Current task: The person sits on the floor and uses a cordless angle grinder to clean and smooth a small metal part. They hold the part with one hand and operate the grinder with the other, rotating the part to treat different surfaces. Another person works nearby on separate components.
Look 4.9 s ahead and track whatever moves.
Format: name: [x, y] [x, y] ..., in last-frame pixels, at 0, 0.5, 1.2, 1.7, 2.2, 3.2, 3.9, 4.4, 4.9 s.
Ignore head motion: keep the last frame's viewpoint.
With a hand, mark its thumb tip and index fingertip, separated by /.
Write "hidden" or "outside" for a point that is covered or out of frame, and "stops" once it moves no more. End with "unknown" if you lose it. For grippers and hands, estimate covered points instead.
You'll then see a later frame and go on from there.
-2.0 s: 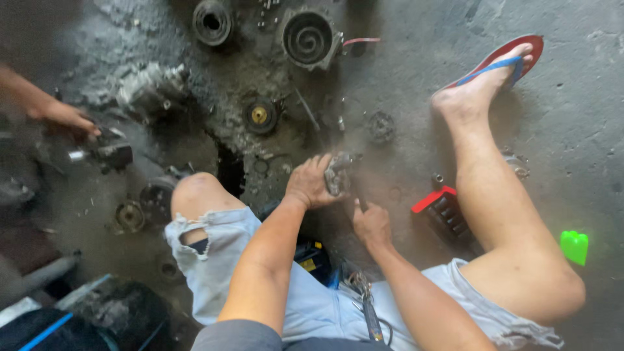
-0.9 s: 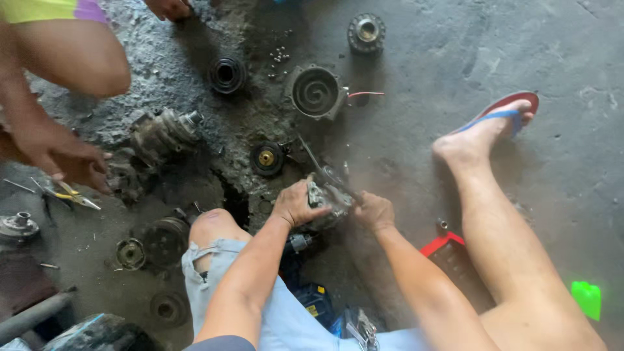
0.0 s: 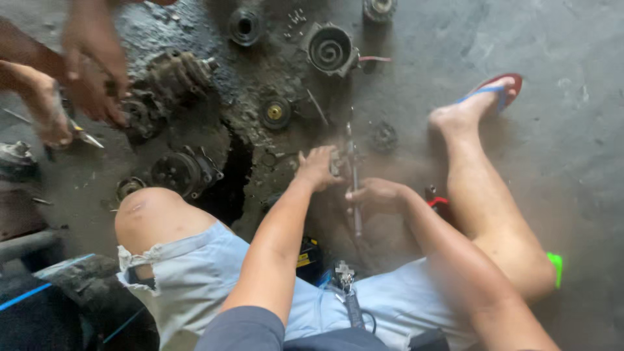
cordless power tool with yellow-labelled battery: [306, 253] [306, 253] [306, 253] [299, 254] [303, 240] [386, 180] [394, 181] [394, 178] [392, 182]
ratchet wrench: [355, 193] [352, 165] [388, 159] [407, 176] stops
left hand: [344, 184]/[336, 148] [334, 172]/[324, 138] [334, 175]/[323, 138] [336, 183]/[328, 148] [340, 181]/[331, 145] [336, 188]/[330, 153] [336, 190]/[335, 154] [334, 192]/[335, 157] [332, 196]/[333, 158]
right hand: [351, 200]/[349, 202] [349, 140]/[333, 153] [382, 140]/[382, 147] [279, 224]/[286, 216] [287, 219]/[296, 214] [376, 186]/[374, 184] [385, 191]/[385, 192] [384, 191]/[385, 193] [383, 197]/[378, 191]

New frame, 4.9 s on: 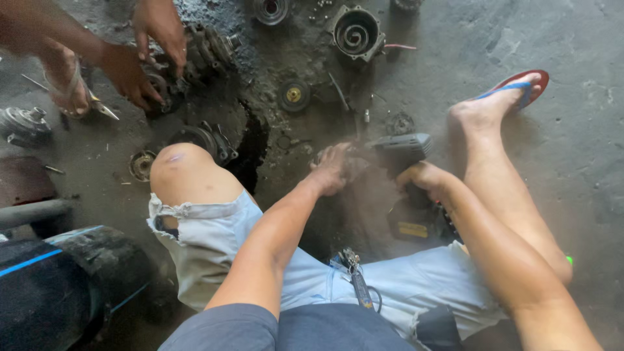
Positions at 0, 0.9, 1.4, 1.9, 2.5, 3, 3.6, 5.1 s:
small grey metal compressor part: [355, 163] [356, 156] [360, 158] [350, 153] [352, 156] [354, 166] [360, 167] [375, 170]
cordless power tool with yellow-labelled battery: [408, 173] [443, 177] [404, 174] [387, 169] [400, 171] [398, 176] [403, 173] [400, 177]
left hand: [346, 183]/[349, 145] [347, 151]/[345, 148] [371, 148]/[364, 141] [350, 134]/[340, 105] [349, 135]/[345, 130] [350, 141]/[342, 143] [349, 148]/[344, 147] [347, 147]/[340, 148]
right hand: [398, 187]/[394, 180] [429, 183]/[428, 180] [387, 183]/[386, 171] [374, 183]/[376, 177] [387, 186]/[382, 155] [386, 185]/[382, 180] [389, 184]/[388, 186] [387, 188]/[382, 181]

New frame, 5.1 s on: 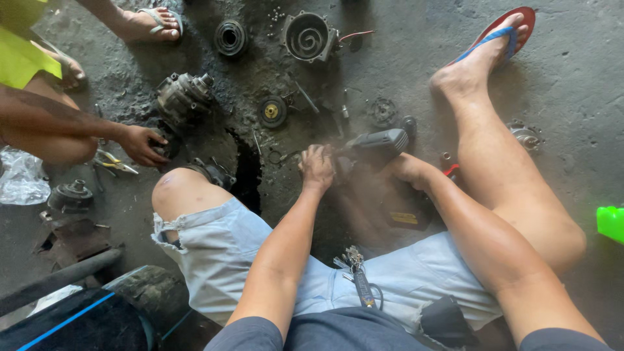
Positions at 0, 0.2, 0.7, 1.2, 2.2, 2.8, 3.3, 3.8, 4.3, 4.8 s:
small grey metal compressor part: [340, 165] [339, 164] [327, 150] [327, 150] [320, 147] [317, 144] [316, 143] [319, 144] [321, 147] [328, 149]
cordless power tool with yellow-labelled battery: [388, 162] [387, 159] [407, 160] [398, 158] [393, 159] [392, 148] [392, 151] [394, 152] [394, 154] [411, 157]
left hand: [330, 145]/[328, 147] [334, 157]/[333, 150] [356, 133]/[349, 129] [314, 102]/[325, 103] [330, 169]/[309, 122] [337, 172]/[314, 127] stops
right hand: [380, 176]/[375, 170] [383, 175]/[377, 169] [399, 172]/[393, 164] [390, 172]/[383, 164] [385, 178]/[375, 169] [387, 166]/[382, 163] [385, 173]/[387, 170] [384, 173]/[388, 172] [387, 174]/[389, 174] [404, 177]/[395, 169]

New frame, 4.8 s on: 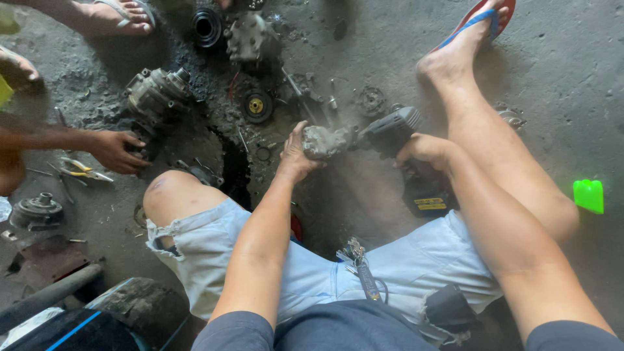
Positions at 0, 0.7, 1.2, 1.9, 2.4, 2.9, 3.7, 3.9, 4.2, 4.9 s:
cordless power tool with yellow-labelled battery: [402, 144] [392, 147] [392, 148] [390, 153] [391, 152] [391, 152] [392, 152] [392, 152] [393, 147] [396, 145]
left hand: [325, 166]/[305, 122] [329, 173]/[309, 131] stops
right hand: [397, 165]/[386, 157] [381, 168]/[388, 167] [384, 169]/[388, 170] [381, 171]/[386, 173] [382, 172]/[386, 174] [382, 173]/[387, 174] [384, 172]/[389, 174] [384, 173]/[388, 174] [387, 164]/[389, 169] [392, 163]/[396, 166]

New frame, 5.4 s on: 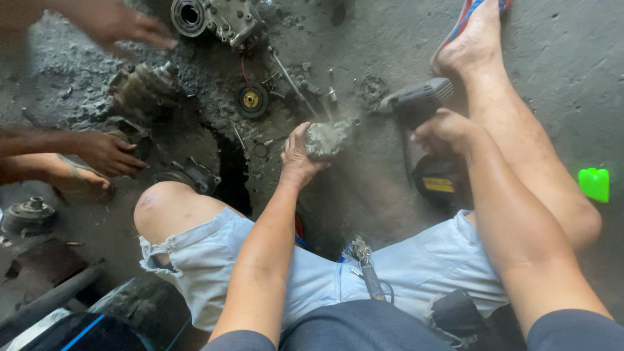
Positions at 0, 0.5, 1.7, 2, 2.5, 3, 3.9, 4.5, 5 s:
cordless power tool with yellow-labelled battery: [424, 119] [404, 78] [416, 94] stops
ratchet wrench: [405, 146] hidden [369, 146] [376, 161] [378, 153] [373, 137] [364, 134] [352, 133] [364, 132]
right hand: [414, 136]/[414, 136] [387, 101]/[386, 89] [358, 142]/[353, 144] [360, 134]/[352, 141] [375, 121]/[367, 130] [363, 107]/[368, 126] [348, 138]/[349, 135] [342, 139]/[343, 120] [348, 128]/[347, 122]

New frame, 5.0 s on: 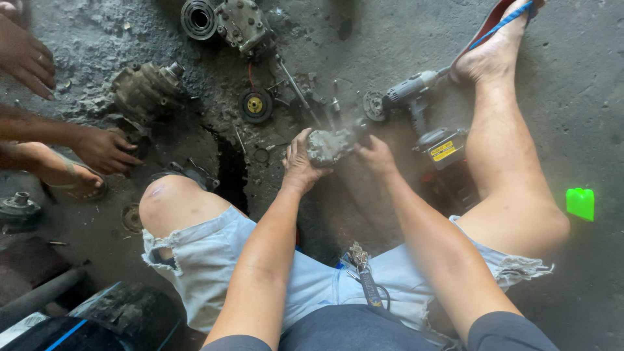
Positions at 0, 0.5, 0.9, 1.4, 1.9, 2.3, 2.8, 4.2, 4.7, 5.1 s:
ratchet wrench: [366, 142] [400, 140] [393, 147] [393, 156] hidden hidden hidden [358, 146] [381, 152] [375, 151]
left hand: [332, 173]/[310, 129] [331, 173]/[309, 128] [331, 173]/[308, 127] [330, 172]/[307, 128] [327, 177]/[303, 134] [325, 182]/[303, 141] [325, 179]/[302, 136] [331, 174]/[308, 131] stops
right hand: [350, 138]/[349, 131] [404, 117]/[389, 130] [404, 124]/[381, 146] [404, 130]/[381, 150] [452, 65]/[446, 75] [444, 65]/[445, 66] [436, 59]/[447, 47] [358, 134]/[357, 134] [368, 147]/[378, 137] [366, 143]/[363, 143]

